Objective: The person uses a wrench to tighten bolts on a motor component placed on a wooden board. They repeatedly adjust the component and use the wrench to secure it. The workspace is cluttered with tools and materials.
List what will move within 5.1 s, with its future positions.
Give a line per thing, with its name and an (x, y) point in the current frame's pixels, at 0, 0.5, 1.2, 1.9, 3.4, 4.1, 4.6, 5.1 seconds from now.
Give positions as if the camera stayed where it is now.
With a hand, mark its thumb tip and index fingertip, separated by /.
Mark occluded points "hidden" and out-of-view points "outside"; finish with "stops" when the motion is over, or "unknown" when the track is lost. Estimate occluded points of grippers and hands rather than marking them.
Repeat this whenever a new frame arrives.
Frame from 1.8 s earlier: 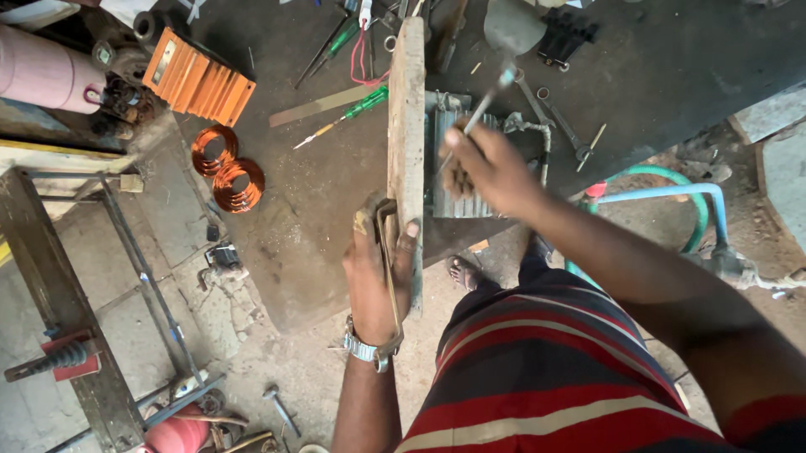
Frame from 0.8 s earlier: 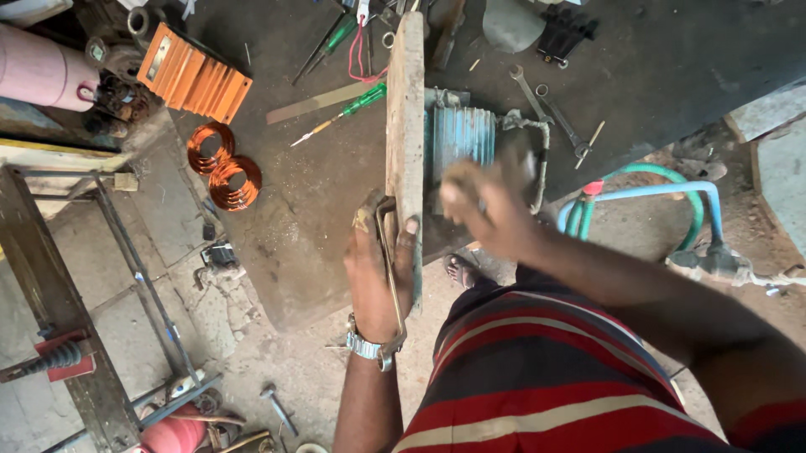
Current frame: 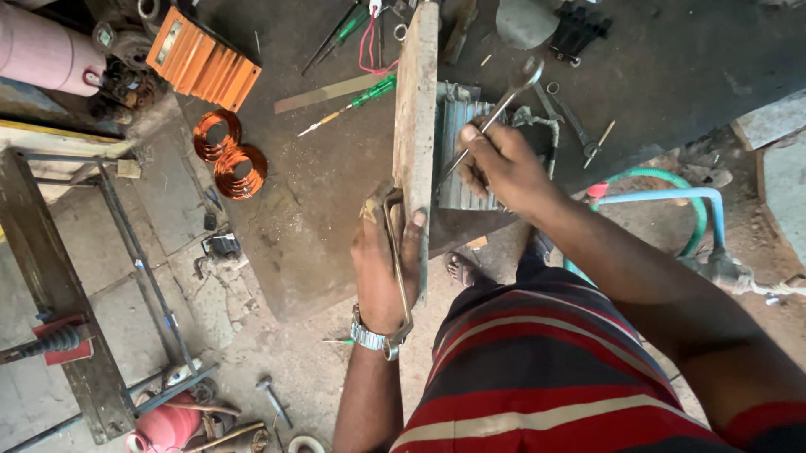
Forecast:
open-ended steel wrench: (491, 118) (505, 179) (508, 158) (508, 140) (460, 267) (498, 119) (461, 271) (519, 130)
right hand: (465, 132)/(464, 153) (474, 195)/(475, 208) (528, 138)/(508, 142) (524, 120)/(509, 137) (436, 263)/(441, 261) (488, 110)/(481, 132) (452, 262)/(451, 252) (500, 129)/(490, 141)

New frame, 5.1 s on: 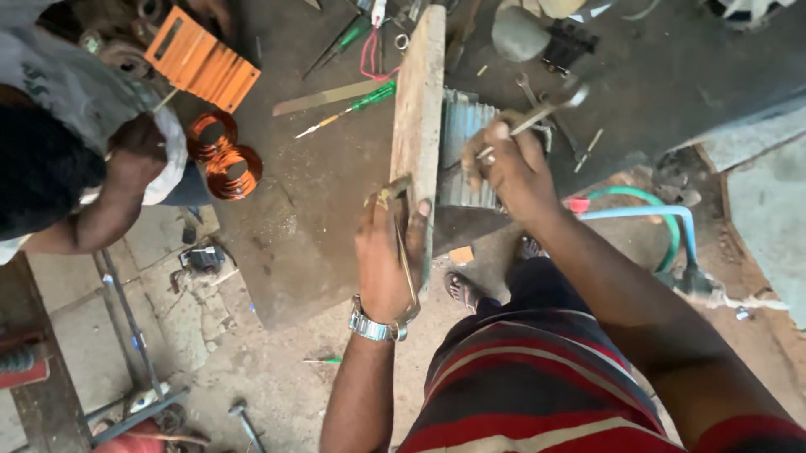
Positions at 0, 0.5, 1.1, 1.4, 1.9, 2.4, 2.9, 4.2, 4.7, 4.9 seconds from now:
open-ended steel wrench: (516, 131) (498, 219) (522, 179) (479, 117) (448, 274) (500, 263) (490, 116) (486, 116) (503, 141) (493, 202)
right hand: (499, 130)/(489, 142) (455, 213)/(450, 214) (492, 186)/(486, 189) (467, 113)/(461, 133) (449, 274)/(442, 265) (480, 245)/(474, 237) (485, 104)/(472, 120) (469, 117)/(461, 131) (473, 151)/(467, 163) (460, 207)/(458, 208)

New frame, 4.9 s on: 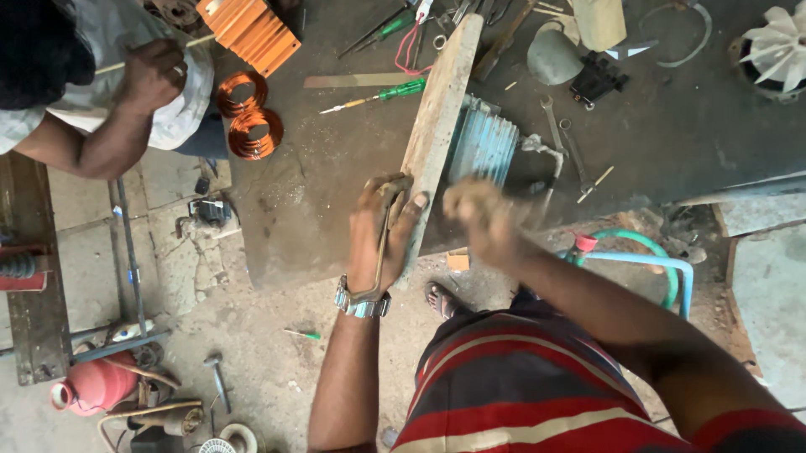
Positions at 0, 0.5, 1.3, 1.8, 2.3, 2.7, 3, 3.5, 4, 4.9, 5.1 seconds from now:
open-ended steel wrench: (494, 214) (467, 295) (502, 128) (512, 134) (513, 138) (446, 273) (551, 173) (532, 170) (519, 199) (537, 173) (538, 176)
offset ring spanner: (382, 245) (387, 242) (387, 245) (386, 243) (386, 242) (386, 244) (385, 244) (382, 247) (375, 251) (362, 247) (362, 249)
left hand: (419, 200)/(410, 181) (417, 200)/(408, 178) (419, 199)/(410, 181) (419, 200)/(410, 182) (419, 200)/(410, 182) (418, 198)/(408, 181) (418, 200)/(409, 183) (417, 200)/(408, 183) (396, 194)/(404, 182) stops
right hand: (460, 211)/(459, 212) (441, 282)/(444, 269) (486, 125)/(477, 140) (498, 130)/(488, 145) (492, 139)/(483, 153) (428, 266)/(432, 258) (525, 181)/(514, 186) (523, 162)/(510, 172) (512, 191)/(495, 192) (514, 168)/(516, 160) (508, 173)/(509, 165)

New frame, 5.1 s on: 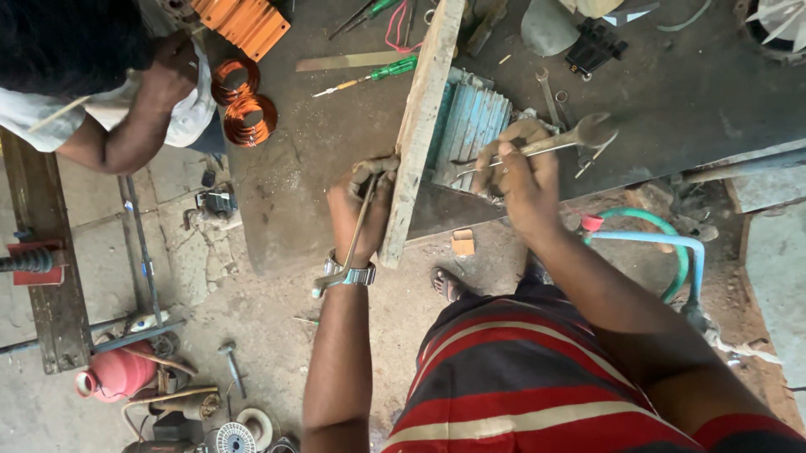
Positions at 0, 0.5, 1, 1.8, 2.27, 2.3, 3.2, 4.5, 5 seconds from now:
open-ended steel wrench: (534, 148) (520, 168) (528, 145) (473, 193) (504, 186) (513, 163) (499, 187) (502, 101) (495, 95)
offset ring spanner: (358, 229) (365, 225) (357, 222) (359, 222) (362, 221) (362, 222) (364, 221) (366, 216) (367, 212)
left hand: (388, 174)/(394, 162) (418, 198)/(394, 162) (408, 194)/(390, 158) (412, 190)/(393, 156) (409, 189)/(389, 154) (409, 188)/(390, 154) (412, 189)/(391, 158) (411, 182)/(393, 149) (410, 179)/(392, 145)
right hand: (504, 147)/(504, 139) (500, 161)/(490, 157) (498, 143)/(487, 146) (440, 186)/(440, 188) (479, 189)/(463, 174) (482, 170)/(468, 161) (468, 185)/(462, 181) (480, 103)/(476, 103) (460, 113)/(449, 131)

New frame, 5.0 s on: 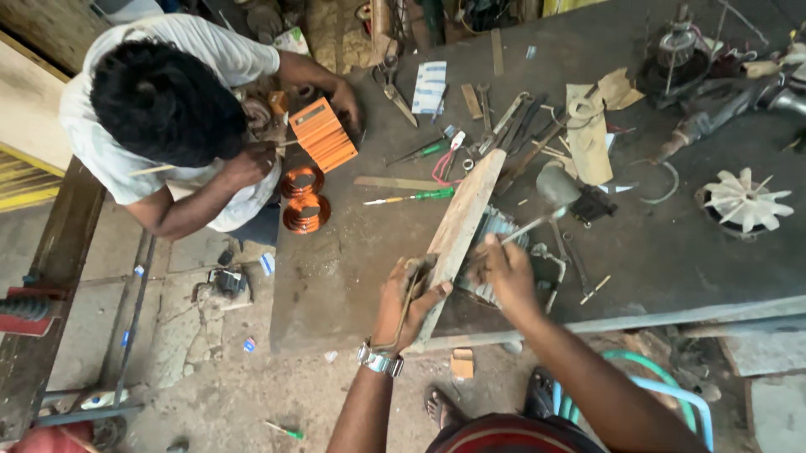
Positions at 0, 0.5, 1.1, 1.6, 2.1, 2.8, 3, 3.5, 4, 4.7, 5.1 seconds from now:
open-ended steel wrench: (519, 233) (518, 291) (528, 227) (490, 327) (524, 229) (486, 344) (533, 273) (505, 284) (535, 231) (526, 312) (516, 221)
right hand: (489, 241)/(477, 254) (495, 282)/(489, 283) (507, 227)/(492, 237) (464, 325)/(469, 318) (504, 229)/(492, 239) (465, 331)/(466, 327) (508, 272)/(503, 278) (484, 269)/(478, 274) (516, 230)/(507, 239) (500, 310)/(497, 307) (505, 218)/(498, 228)

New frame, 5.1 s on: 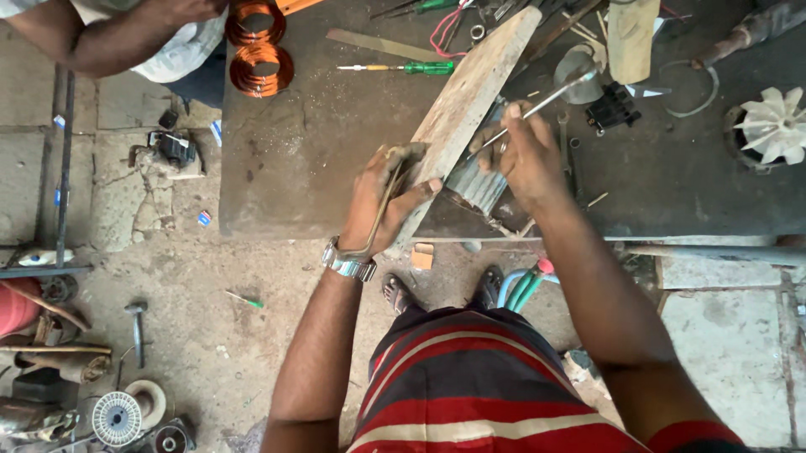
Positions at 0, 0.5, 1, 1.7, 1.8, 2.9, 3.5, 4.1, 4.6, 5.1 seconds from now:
open-ended steel wrench: (529, 113) (525, 120) (547, 162) (501, 185) (464, 230) (504, 223) (521, 122) (513, 222) (531, 119) (524, 157)
right hand: (518, 107)/(504, 119) (499, 126)/(487, 132) (515, 166)/(505, 168) (476, 171)/(472, 166) (451, 211)/(451, 201) (476, 208)/(476, 202) (504, 122)/(495, 131) (481, 229)/(482, 218) (510, 118)/(498, 124) (490, 150)/(486, 155)

